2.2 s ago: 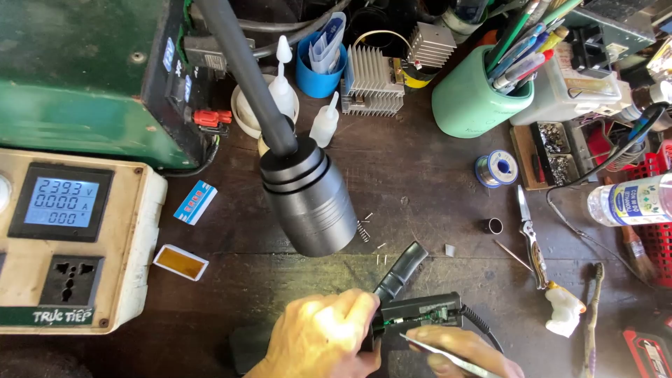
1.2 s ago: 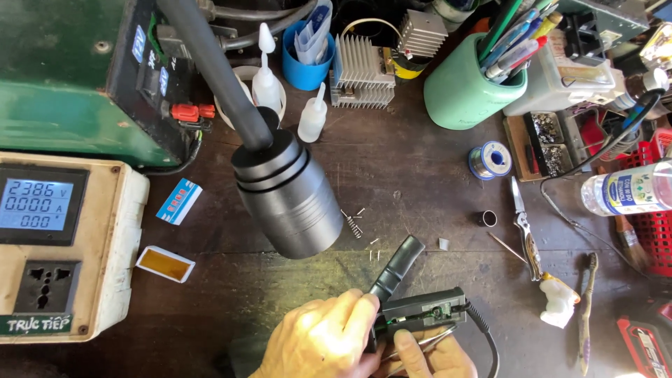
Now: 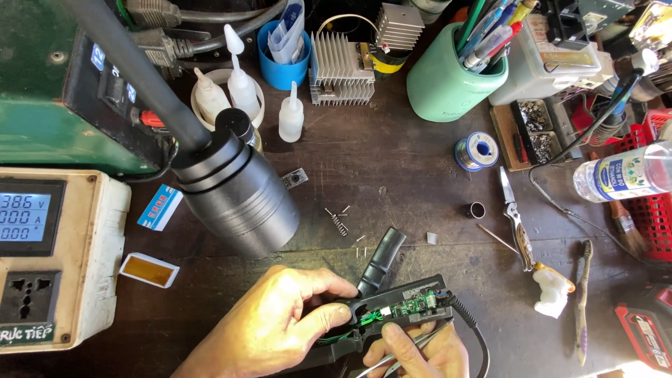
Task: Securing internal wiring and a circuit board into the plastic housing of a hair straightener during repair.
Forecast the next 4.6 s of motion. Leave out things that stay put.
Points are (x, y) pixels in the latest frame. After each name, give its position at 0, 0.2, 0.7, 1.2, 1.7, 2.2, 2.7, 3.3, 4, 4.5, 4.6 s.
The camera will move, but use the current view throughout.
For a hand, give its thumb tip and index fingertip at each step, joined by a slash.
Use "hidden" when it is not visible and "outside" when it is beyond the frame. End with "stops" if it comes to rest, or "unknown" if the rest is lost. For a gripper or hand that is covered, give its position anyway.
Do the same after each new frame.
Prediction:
black hair straightener body: (352, 318) (351, 318) (356, 316) (356, 320) (362, 335) (366, 338) (369, 345) (372, 353) (364, 355) (373, 363) (374, 364)
green circuit board with wires: (413, 306) (411, 305) (417, 310) (427, 324) (433, 337) (434, 334) (436, 340) (434, 347) (436, 346) (445, 361) (442, 360)
long narrow black housing shell: (362, 336) (361, 337) (363, 337) (370, 348) (382, 367) (385, 370) outside outside outside outside outside
metal tweezers: (404, 350) (399, 351) (424, 364) (457, 376) outside (501, 363) outside outside outside outside outside
left hand: (350, 312)/(360, 302) (349, 312)/(358, 302) (353, 310)/(358, 304) (343, 336)/(358, 303) (351, 343)/(366, 313) (352, 347)/(370, 316) (361, 356)/(371, 321) (371, 364)/(382, 327) (363, 368)/(368, 331) outside/(375, 346) outside/(375, 347)
right hand: (380, 326)/(369, 359) (383, 326)/(373, 347) (369, 360)/outside (439, 374)/outside (455, 368)/(462, 357) (468, 352)/(474, 329) outside outside/(417, 357) (443, 371)/(420, 360) outside outside

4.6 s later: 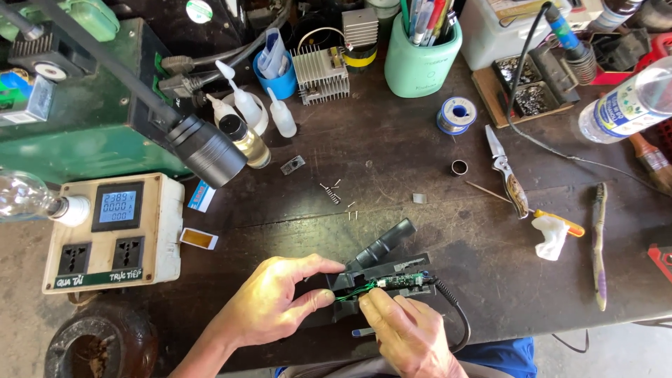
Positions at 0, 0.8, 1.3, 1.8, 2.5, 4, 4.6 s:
black hair straightener body: (341, 283) (337, 276) (340, 275) (334, 283) (332, 300) (314, 283) (322, 268)
green circuit board with wires: (402, 281) (401, 284) (399, 292) (395, 299) (395, 303) (389, 280) (393, 276)
long narrow black housing shell: (346, 308) (367, 341) (486, 298) (514, 255) (506, 251) stops
left hand: (334, 296)/(344, 273) (331, 289)/(341, 266) (332, 288)/(344, 270) (324, 287)/(337, 279) (326, 305)/(340, 303) (323, 275)/(317, 272) (330, 258)/(324, 257)
right hand: (387, 307)/(366, 298) (373, 360)/(371, 339) (490, 307)/(503, 301) (525, 272)/(526, 270) (407, 315)/(417, 301) (431, 275)/(404, 270) (362, 296)/(403, 273)

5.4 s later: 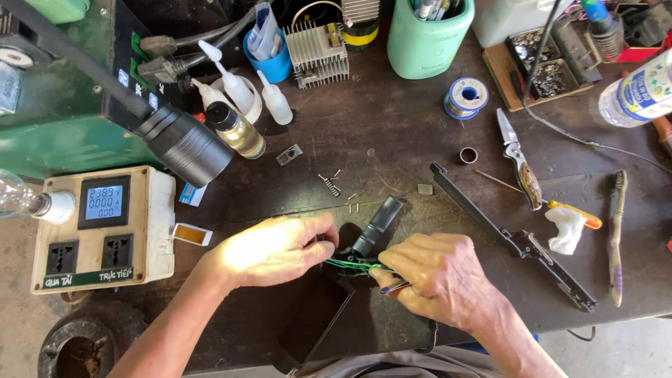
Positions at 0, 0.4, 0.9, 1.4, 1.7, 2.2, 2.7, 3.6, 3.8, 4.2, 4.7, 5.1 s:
black hair straightener body: (328, 255) (330, 257) (330, 259) (331, 264) (327, 271) (323, 263) (322, 246) (323, 238) (325, 245) (337, 247) (342, 256) (340, 264)
green circuit board with wires: (383, 269) (378, 268) (382, 271) (376, 278) (388, 301) (378, 306) (367, 295) (363, 289) (368, 295) (380, 295) (392, 292) (401, 269)
black housing shell with white logo: (341, 286) (341, 286) (341, 286) (341, 286) (341, 286) (337, 282) (331, 274) (330, 280) (336, 291) (347, 305) stops
metal tweezers: (395, 287) (392, 284) (393, 292) (381, 299) hidden hidden hidden hidden hidden (425, 295) (434, 295) (441, 294)
left hand: (322, 250)/(324, 254) (330, 262)/(318, 254) (306, 245)/(319, 249) (307, 260)/(321, 253) (304, 268)/(312, 263) (300, 265)/(307, 260) (300, 242)/(304, 243) (297, 237)/(302, 233) (300, 241)/(305, 237) (309, 236)/(319, 239) (318, 255)/(321, 255) (317, 260)/(321, 259)
right hand: (380, 264)/(388, 267) (383, 260)/(400, 274) (367, 277)/(375, 259) (363, 279)/(368, 261) (412, 248)/(395, 239) (415, 248)/(380, 224) (424, 277)/(422, 259) (360, 253)/(352, 222) (395, 265)/(379, 256) (403, 288)/(407, 284) (377, 343)/(425, 317) (432, 290)/(436, 263)

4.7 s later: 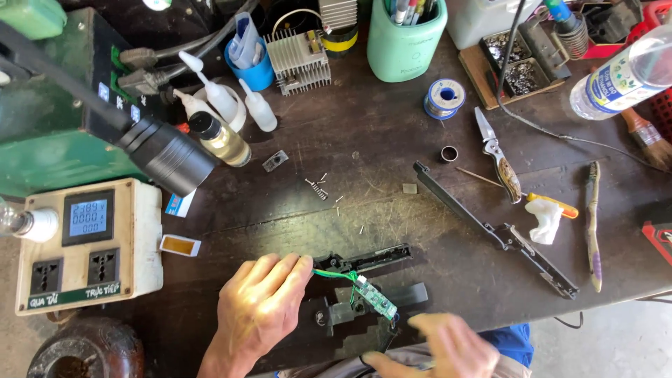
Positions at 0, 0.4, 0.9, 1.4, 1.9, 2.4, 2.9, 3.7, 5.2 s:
black hair straightener body: (326, 265) (324, 273) (322, 275) (309, 271) (308, 268) (334, 271) (338, 270) (335, 265) (330, 268)
green circuit board with wires: (376, 298) (387, 274) (384, 274) (385, 276) (382, 274) (383, 277) (386, 272) (378, 273) (381, 281)
metal tweezers: (418, 298) (425, 297) (434, 295) (417, 285) (425, 296) (416, 305) (426, 297) (416, 301) (418, 321)
left hand: (302, 265)/(305, 265) (301, 270)/(305, 269) (304, 266)/(310, 265) (278, 272)/(282, 262) (269, 268)/(288, 252) (300, 271)/(323, 257) (304, 270)/(328, 277) (326, 276)/(331, 273) (314, 281)/(334, 278)
right hand: (366, 349)/(411, 320) (418, 293)/(420, 266) (407, 284)/(401, 252) (394, 286)/(390, 269) (399, 281)/(402, 272) (398, 283)/(398, 267) (398, 279)/(405, 258) (397, 277)/(399, 269) (400, 296)/(396, 286)

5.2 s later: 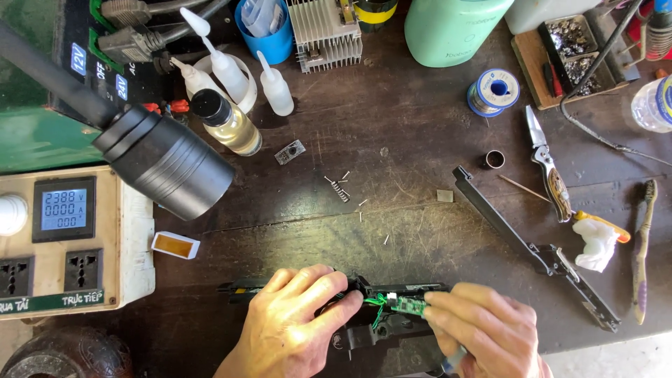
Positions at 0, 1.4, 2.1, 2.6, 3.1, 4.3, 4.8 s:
black hair straightener body: (352, 288) (366, 282) (356, 291) (360, 290) (378, 285) (369, 286) (339, 287)
green circuit board with wires: (410, 306) (422, 288) (390, 302) (383, 304) (405, 294) (418, 290) (395, 293)
metal tweezers: (455, 359) (452, 321) hidden hidden hidden (458, 306) (462, 294)
left hand: (333, 303)/(355, 299) (406, 293)/(398, 287) (373, 300)/(373, 298) (370, 294)/(372, 295) (391, 295)/(399, 294) (401, 294)/(404, 281) (386, 298)/(363, 280)
right hand: (433, 327)/(428, 313) (434, 294)/(443, 290) unknown

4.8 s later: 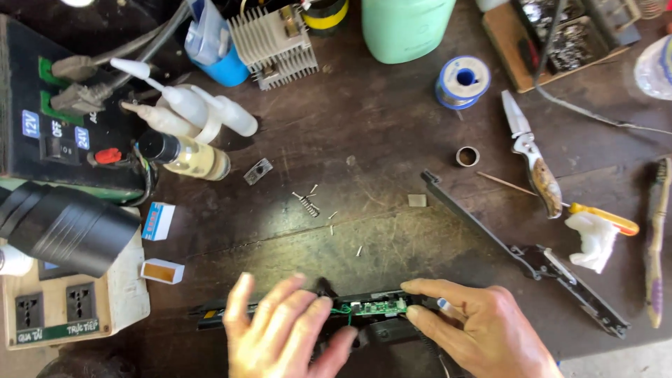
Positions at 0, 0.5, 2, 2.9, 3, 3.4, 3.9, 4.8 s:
green circuit board with wires: (379, 308) (379, 317) (363, 306) stops
metal tweezers: (449, 307) hidden (399, 333) (396, 325) (394, 325) (390, 332) (386, 337) (394, 330)
left hand: (353, 322)/(328, 305) (315, 308)/(320, 309) (320, 307)/(315, 307) (310, 314)/(318, 307) (311, 314)/(319, 307) (309, 310)/(315, 314) (308, 308)/(317, 313) (312, 313)/(318, 319)
right hand: (414, 314)/(403, 290) (411, 323)/(395, 304) (386, 304)/(368, 304) (383, 302)/(370, 301) (376, 301)/(371, 299) stops

